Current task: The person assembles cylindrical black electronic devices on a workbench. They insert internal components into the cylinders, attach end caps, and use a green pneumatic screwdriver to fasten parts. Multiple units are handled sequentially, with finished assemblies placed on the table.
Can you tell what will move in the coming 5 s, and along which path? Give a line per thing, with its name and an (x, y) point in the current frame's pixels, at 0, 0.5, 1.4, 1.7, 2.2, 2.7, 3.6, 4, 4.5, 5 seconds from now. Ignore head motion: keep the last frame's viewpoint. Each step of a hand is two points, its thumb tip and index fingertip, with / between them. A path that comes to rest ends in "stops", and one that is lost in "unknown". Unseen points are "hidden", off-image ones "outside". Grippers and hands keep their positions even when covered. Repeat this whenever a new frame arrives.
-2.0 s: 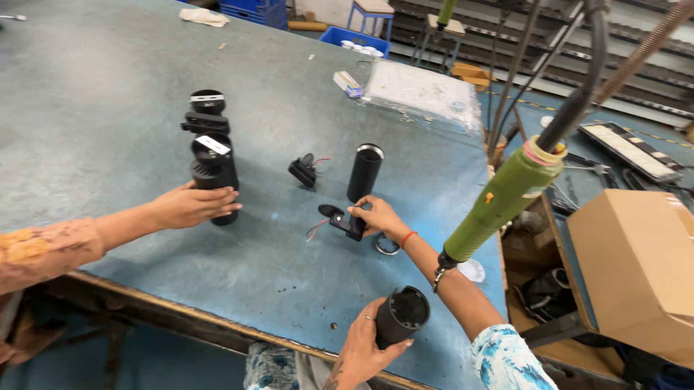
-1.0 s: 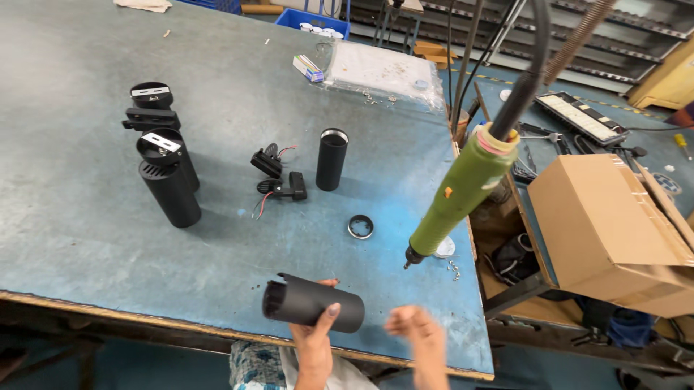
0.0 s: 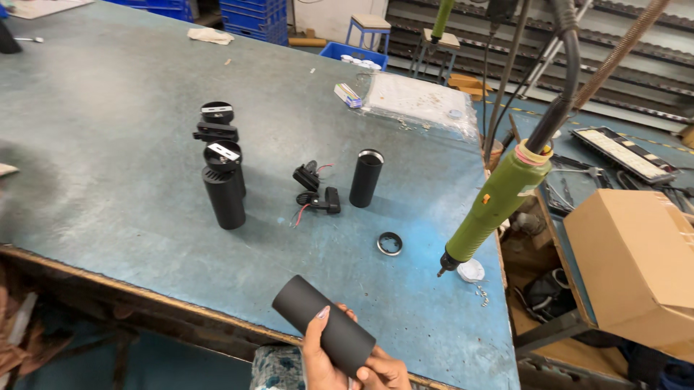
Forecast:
black cylindrical housing: (324, 325) (319, 326) (357, 307) (364, 307) (361, 297) (369, 305) (385, 309) (388, 303) (389, 302) (393, 295)
black ring with silver thread: hidden hidden (389, 303) (377, 292) (362, 289) (372, 294) (390, 303) (392, 299) (393, 297) (398, 289)
left hand: (324, 310)/(335, 308) (319, 307)/(332, 310) (332, 302)/(375, 332) (339, 302)/(344, 320) (359, 296)/(349, 265) (396, 325)/(362, 279) (398, 326)/(386, 291) (386, 296)/(377, 271) (386, 293)/(374, 269) (389, 286)/(379, 262)
right hand: (360, 365)/(347, 356) (356, 374)/(353, 358) (400, 335)/(386, 319) (400, 331)/(377, 308) (374, 277)/(372, 272) (380, 284)/(382, 275) (408, 300)/(405, 283) (401, 280)/(401, 273) (407, 287)/(405, 274) (411, 277)/(407, 265)

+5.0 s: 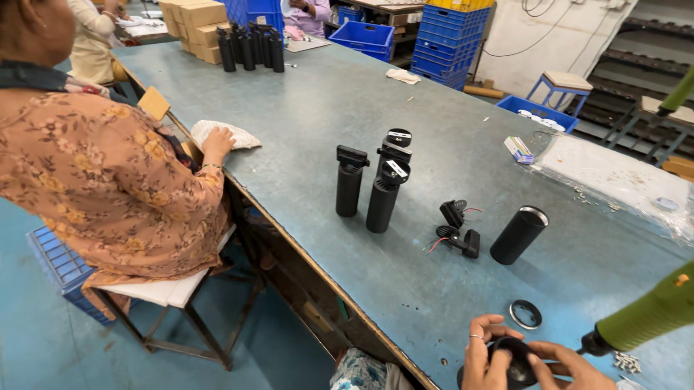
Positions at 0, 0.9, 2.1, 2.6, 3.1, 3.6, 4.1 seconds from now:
black cylindrical housing: (503, 364) (513, 364) (513, 376) (487, 368) (492, 380) (495, 379) (496, 371)
black ring with silver thread: (512, 361) (523, 361) (522, 372) (511, 374) outside outside (522, 378)
left hand: (505, 350)/(501, 320) (528, 360)/(510, 321) outside/(506, 324) (487, 388)/(491, 346) outside/(501, 358) outside/(508, 359) outside/(499, 349)
right hand: (531, 356)/(530, 341) (536, 350)/(541, 332) (540, 361)/(548, 352) outside/(519, 355) outside/(526, 366) outside/(540, 371) outside/(543, 368)

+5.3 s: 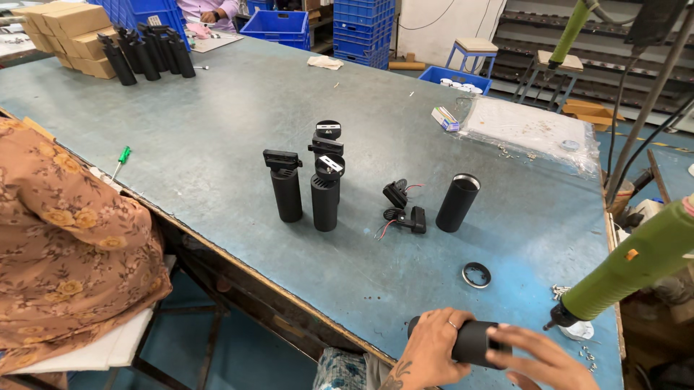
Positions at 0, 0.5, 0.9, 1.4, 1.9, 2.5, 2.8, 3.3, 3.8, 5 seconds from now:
black cylindrical housing: (464, 340) (465, 338) (469, 338) (470, 335) (474, 334) (473, 332) (476, 332) (467, 324) (443, 315) (442, 321)
black ring with silver thread: (498, 346) (499, 342) (503, 341) (506, 338) (508, 339) (508, 335) (511, 335) (521, 338) (486, 350) (474, 348)
left hand: (465, 361)/(472, 319) (464, 358)/(471, 317) (466, 358)/(472, 321) (468, 356)/(471, 317) (471, 356)/(472, 318) (471, 350)/(473, 317) (479, 352)/(472, 320) (466, 349)/(464, 310) (453, 344)/(434, 301) (446, 340)/(423, 308)
right hand: (502, 373)/(486, 351) (496, 375)/(490, 329) (500, 368)/(501, 315) (506, 359)/(507, 314) (498, 357)/(507, 312) (505, 354)/(503, 308) (507, 345)/(520, 304) (535, 348)/(516, 319) (476, 360)/(501, 323) (459, 356)/(489, 323)

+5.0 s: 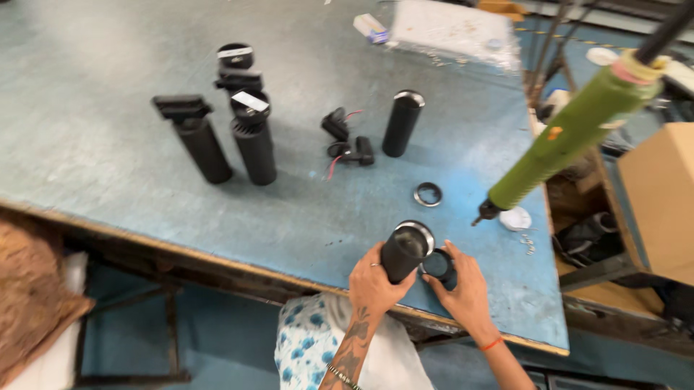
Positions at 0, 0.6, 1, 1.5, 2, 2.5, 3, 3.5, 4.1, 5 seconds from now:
black cylindrical housing: (406, 251) (402, 257) (435, 175) (445, 120) (455, 125) stops
black ring with silver thread: (437, 266) (447, 224) (455, 212) (450, 224) (448, 222) (447, 223) (463, 219) stops
black cylindrical housing: (256, 152) (256, 152) (256, 152) (256, 152) (256, 152) (259, 142) (335, 206) (419, 261) (428, 271) (443, 258)
black vented end cap with round mount: (250, 110) (250, 110) (250, 110) (250, 110) (250, 110) (255, 117) (340, 182) (431, 234) (438, 241) (450, 225)
green pneumatic screwdriver: (567, 135) (567, 135) (567, 135) (567, 135) (567, 135) (567, 135) (567, 135) (567, 135) (567, 135) outside
left hand: (412, 267)/(385, 243) (416, 271)/(385, 246) (419, 200)/(413, 161) (431, 118)/(453, 109) (424, 116)/(443, 85) (283, 135)/(231, 128) (366, 200)/(324, 189) (445, 272)/(410, 235) (447, 277)/(422, 248) (466, 265)/(430, 220)
right hand: (424, 277)/(446, 241) (432, 239)/(452, 210) (429, 245)/(450, 212) (424, 249)/(442, 225) (427, 246)/(441, 218) (425, 245)/(434, 220) (430, 250)/(440, 224) (406, 246)/(420, 214) (428, 227)/(428, 216) outside/(672, 135)

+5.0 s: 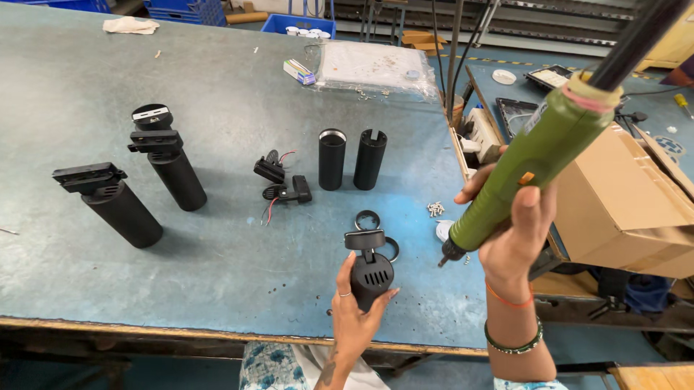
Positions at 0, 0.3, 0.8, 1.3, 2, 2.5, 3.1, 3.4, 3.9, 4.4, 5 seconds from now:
green pneumatic screwdriver: (523, 168) (509, 191) (472, 195) (462, 199) (468, 192) (456, 173) (451, 174) (453, 172) (447, 171) (428, 177) (421, 168)
left hand: (390, 291)/(351, 251) (391, 287)/(349, 252) (389, 288)/(365, 259) (391, 290)/(366, 259) (391, 286)/(363, 260) (393, 286)/(364, 261) (393, 287)/(365, 261) (393, 287)/(364, 260) (391, 285)/(352, 254) stops
right hand: (533, 192)/(507, 157) (523, 225)/(466, 176) (498, 231)/(431, 183) (483, 236)/(422, 190) (488, 232)/(430, 184) (469, 200)/(428, 159) (457, 209)/(421, 165) (459, 206)/(423, 162) (459, 201)/(415, 160) (439, 213)/(396, 168) (431, 201)/(388, 162)

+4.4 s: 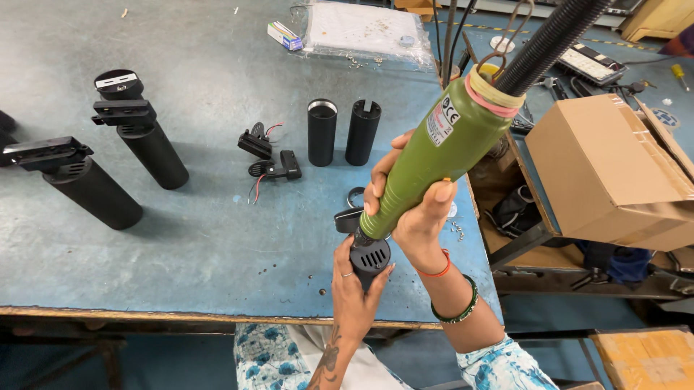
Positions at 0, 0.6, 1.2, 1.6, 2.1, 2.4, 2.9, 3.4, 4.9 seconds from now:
black cylindrical housing: (369, 269) (370, 266) (367, 267) (366, 270) (337, 257) (331, 255) (321, 253) (321, 256) (301, 259)
black vented end cap with round mount: (358, 235) (358, 235) (360, 235) (356, 237) (331, 224) (324, 221) (312, 219) (319, 195) (334, 206)
green pneumatic screwdriver: (436, 155) (427, 148) (493, 120) (479, 160) stops
left hand: (389, 267)/(351, 235) (392, 266)/(351, 235) (387, 268)/(349, 237) (387, 271)/(349, 239) (356, 259)/(318, 224) (349, 256)/(307, 219) (340, 255)/(296, 218) (339, 259)/(300, 223) (320, 264)/(283, 231)
right hand: (449, 195)/(398, 145) (441, 182)/(390, 138) (498, 161)/(454, 107) (363, 227)/(354, 205) (341, 218)/(334, 199) (335, 215)/(329, 195) (322, 215)/(320, 196) (330, 187)/(331, 168) (345, 204)/(339, 203)

